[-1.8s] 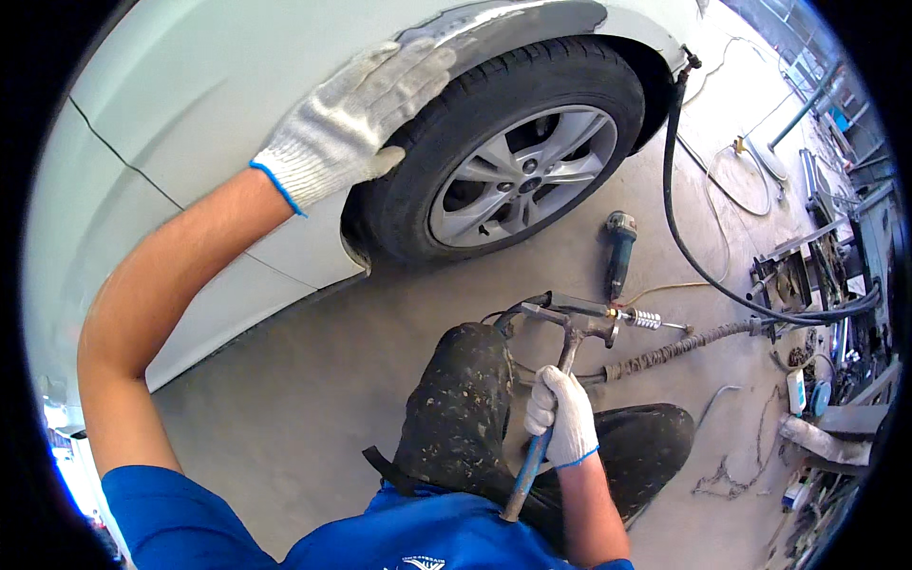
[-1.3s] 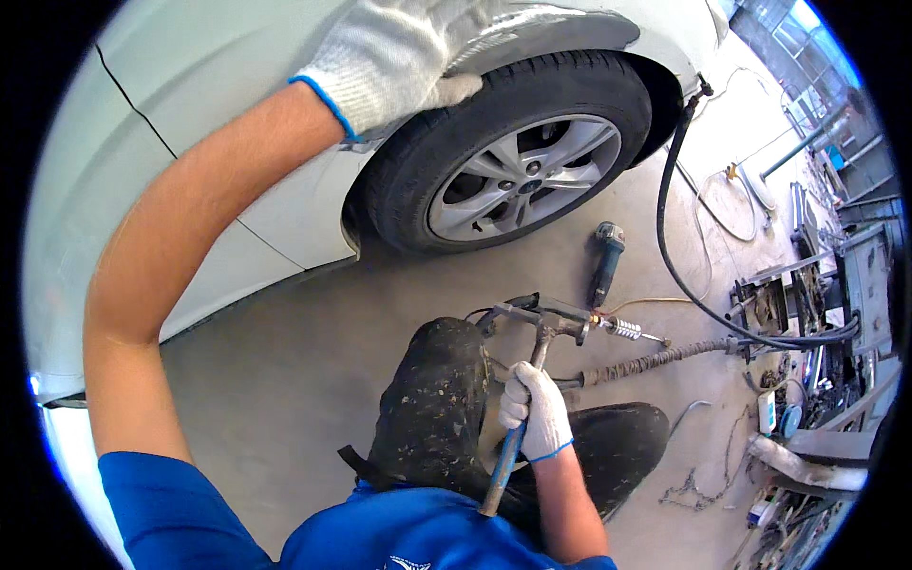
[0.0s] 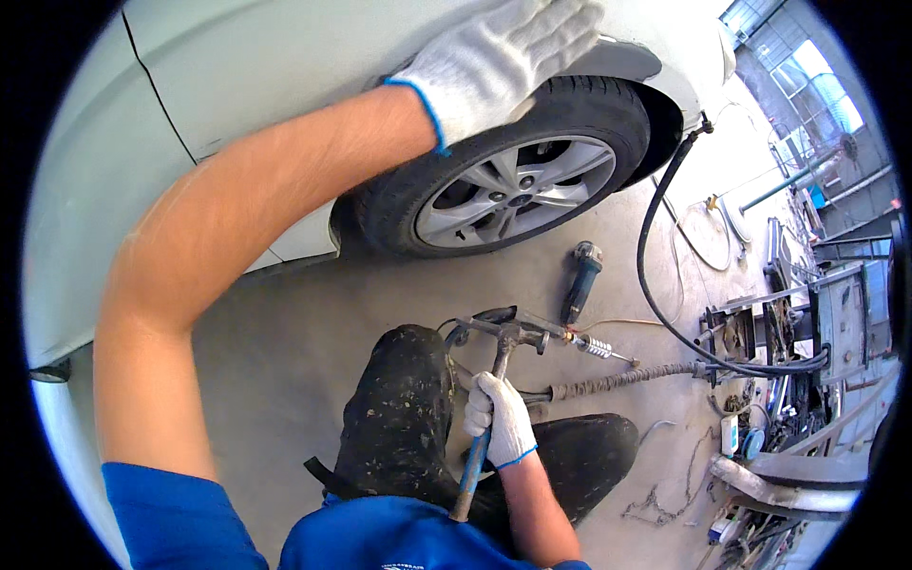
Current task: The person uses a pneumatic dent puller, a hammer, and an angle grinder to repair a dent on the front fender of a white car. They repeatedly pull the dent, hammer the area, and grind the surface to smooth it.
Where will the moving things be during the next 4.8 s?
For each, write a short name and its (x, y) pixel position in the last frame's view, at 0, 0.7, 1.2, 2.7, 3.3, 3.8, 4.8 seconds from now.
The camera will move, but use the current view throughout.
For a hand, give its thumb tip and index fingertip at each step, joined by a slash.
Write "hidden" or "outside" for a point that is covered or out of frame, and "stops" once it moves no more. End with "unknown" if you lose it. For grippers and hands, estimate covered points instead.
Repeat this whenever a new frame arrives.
teal angle grinder: (581, 281) (581, 281) (581, 281) (581, 281) (588, 283) (580, 280) (662, 346)
black dent puller gun with cable: (527, 322) (527, 322) (527, 322) (527, 322) (527, 322) (523, 341) (485, 321)
chrome slide hammer with spring: (598, 348) (598, 348) (598, 348) (598, 348) (598, 348) (619, 339) (621, 281)
left hand: (529, 96)/(592, 35) (425, 145)/(483, 78) (498, 108)/(566, 52) (407, 339)/(415, 301) (492, 315)/(502, 279) (503, 350)/(499, 330) (581, 419)/(594, 362)
right hand: (485, 377)/(483, 384) (483, 380)/(484, 388) (479, 383)/(484, 393) (538, 504)/(540, 511) (584, 282)/(597, 285) (568, 278)/(575, 275) (694, 349)/(643, 321)

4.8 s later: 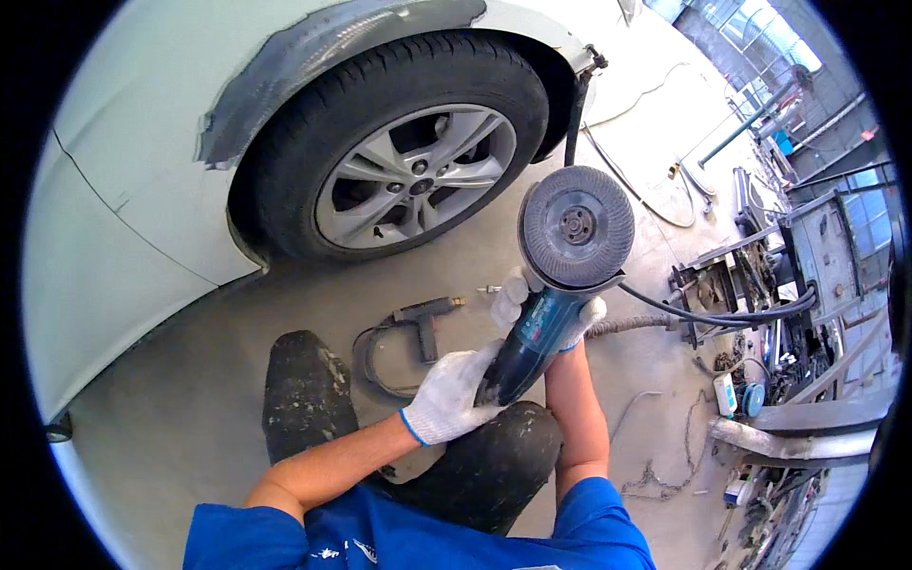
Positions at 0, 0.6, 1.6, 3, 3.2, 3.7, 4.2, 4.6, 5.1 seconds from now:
teal angle grinder: (547, 306) (565, 272) (593, 297) (347, 133) (315, 164) (330, 154) (296, 167) (295, 165) (341, 125)
left hand: (501, 403)/(500, 338) (503, 370)/(493, 310) (485, 370)/(497, 316) (400, 246)/(369, 204) (386, 261)/(353, 214) (383, 254)/(355, 216) (359, 241)/(346, 213) (361, 247)/(345, 218) (390, 241)/(361, 205)
right hand: (603, 305)/(534, 282) (599, 279)/(564, 234) (645, 287)/(620, 255) (298, 155)/(341, 131) (277, 191)/(324, 155) (277, 174)/(327, 142) (253, 189)/(304, 159) (247, 193)/(299, 156) (278, 145)/(327, 117)

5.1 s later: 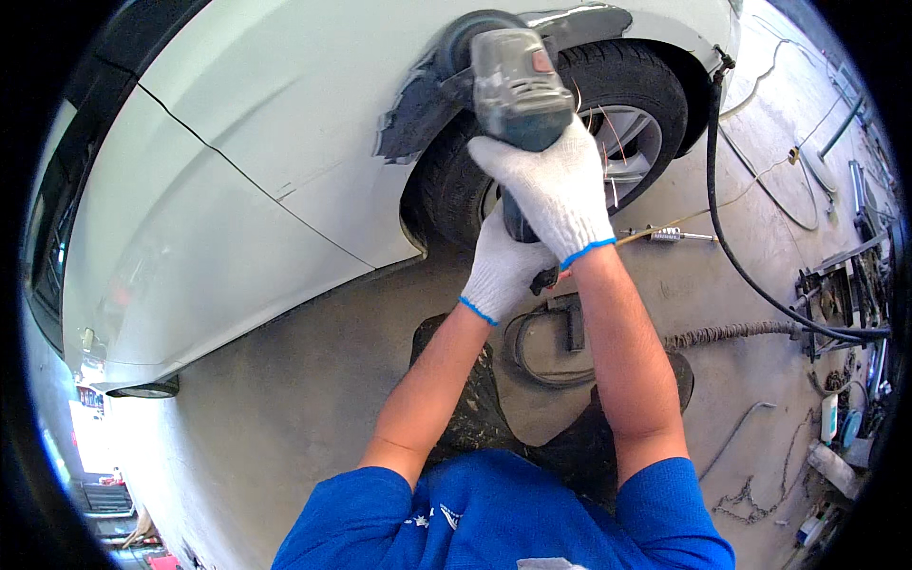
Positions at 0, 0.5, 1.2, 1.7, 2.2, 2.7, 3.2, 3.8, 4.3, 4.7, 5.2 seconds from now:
teal angle grinder: (526, 128) (498, 136) (572, 104) (564, 104) (588, 96) (505, 131) (496, 140) (538, 120) (487, 159) (485, 165) (537, 124)
left hand: (569, 235)/(536, 200) (560, 224)/(530, 194) (590, 219)/(562, 182) (601, 213)/(568, 179) (612, 210)/(579, 172) (577, 225)/(539, 193) (560, 225)/(536, 199) (582, 231)/(549, 196) (565, 235)/(531, 205) (549, 232)/(534, 211) (576, 226)/(546, 195)
right hand: (477, 146)/(512, 121) (470, 157)/(512, 129) (542, 106)/(549, 100) (532, 111)/(548, 101) (558, 98)/(562, 86) (485, 155)/(519, 130) (463, 162)/(496, 133) (485, 139)/(505, 117) (463, 179)/(499, 143) (464, 184)/(502, 151) (500, 142)/(523, 118)

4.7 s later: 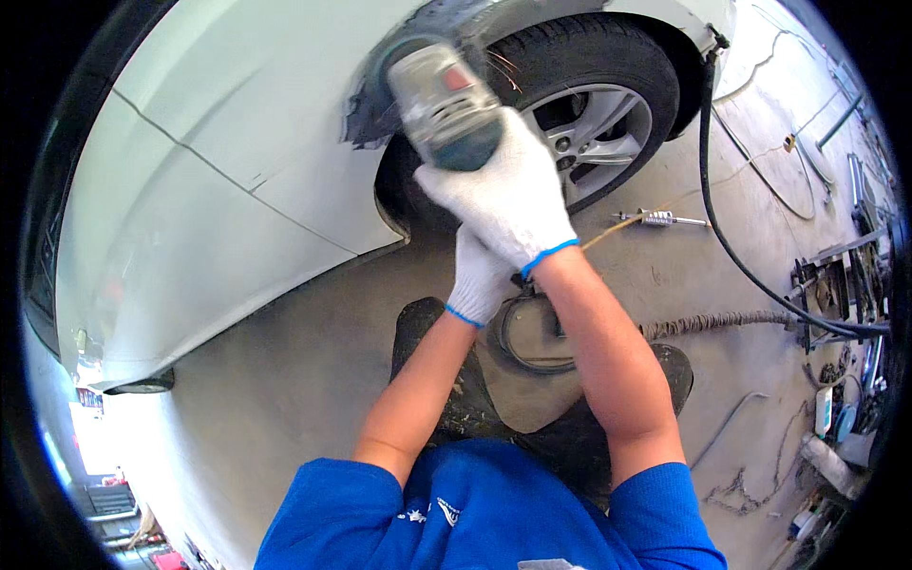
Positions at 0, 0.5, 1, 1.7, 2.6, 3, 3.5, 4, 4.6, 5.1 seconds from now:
teal angle grinder: (462, 144) (517, 101) (526, 103) (456, 154) (436, 147) (397, 168) (409, 135) (497, 86) (446, 91) (588, 71)
left hand: (531, 214)/(516, 192) (559, 208)/(529, 175) (570, 206)/(539, 175) (522, 228)/(506, 203) (480, 216)/(475, 192) (443, 213)/(467, 198) (441, 200)/(467, 189) (529, 194)/(508, 166) (509, 184)/(498, 163) (613, 185)/(578, 148)
right hand: (435, 163)/(478, 129) (471, 118)/(500, 94) (481, 121)/(503, 100) (428, 175)/(467, 145) (408, 180)/(455, 146) (391, 193)/(439, 159) (404, 161)/(457, 135) (459, 113)/(508, 92) (444, 131)/(491, 102) (551, 66)/(552, 66)

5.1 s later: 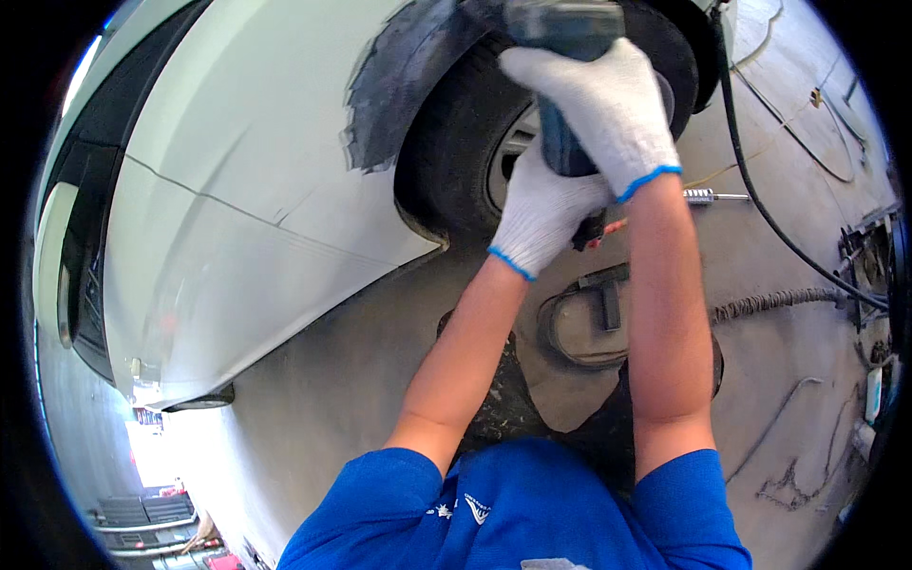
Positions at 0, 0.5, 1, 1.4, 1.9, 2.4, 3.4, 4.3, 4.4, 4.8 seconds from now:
teal angle grinder: (567, 57) (413, 212) (752, 143) (766, 158) (754, 152) (741, 150) (732, 153) (722, 155) stops
left hand: (622, 175)/(583, 139) (474, 257)/(490, 238) (444, 99)/(344, 45) (481, 94)/(463, 12) (532, 32)/outside (492, 42)/outside (429, 128)/(419, 48) (447, 114)/(453, 43) (440, 120)/(445, 50) (397, 200)/(393, 147)
right hand: (516, 63)/(524, 61) (412, 240)/(446, 203) (749, 89)/(757, 83) (779, 100)/(774, 100) (759, 96)/(759, 97) (744, 96)/(746, 92) (738, 93)/(743, 91) (722, 95)/(724, 96) (722, 98)/(725, 96) (721, 105)/(727, 98)

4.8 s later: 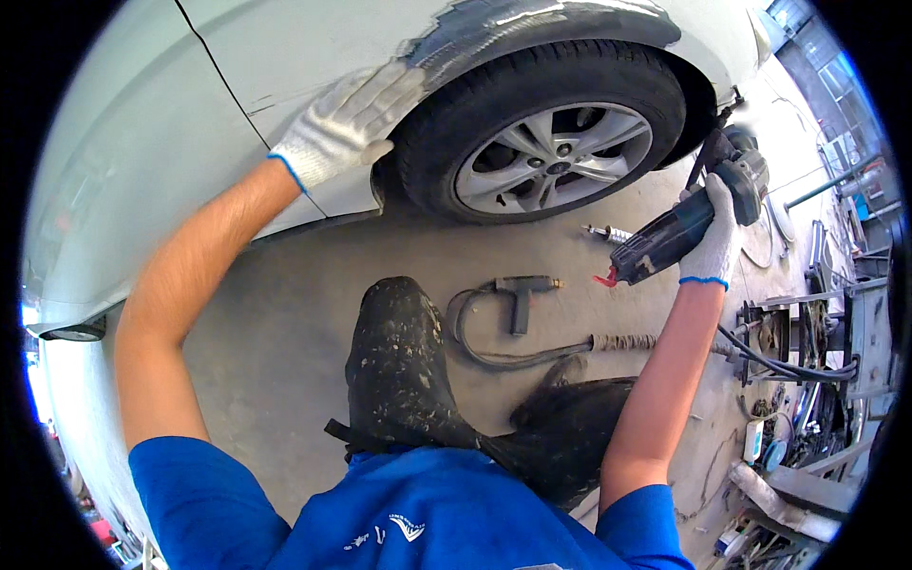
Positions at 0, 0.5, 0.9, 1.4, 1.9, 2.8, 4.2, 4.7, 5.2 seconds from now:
teal angle grinder: (694, 217) (699, 213) (693, 215) (700, 233) (705, 235) (699, 220) (705, 224) (692, 222) (684, 221)
left hand: (387, 143)/(424, 88) (620, 295)/(649, 226) (617, 285)/(640, 231) (507, 49)/(607, 22) (575, 55)/(665, 44) (605, 56)/(678, 46) (552, 71)/(635, 28) (558, 66)/(644, 46) (500, 78)/(582, 39)
right hand: (710, 180)/(712, 176) (701, 182)/(707, 181) (684, 191)/(695, 189) (709, 198)/(707, 199) (725, 200)/(722, 200) (713, 189)/(709, 188) (724, 191)/(718, 191) (712, 182)/(706, 183) (698, 183)/(697, 183)

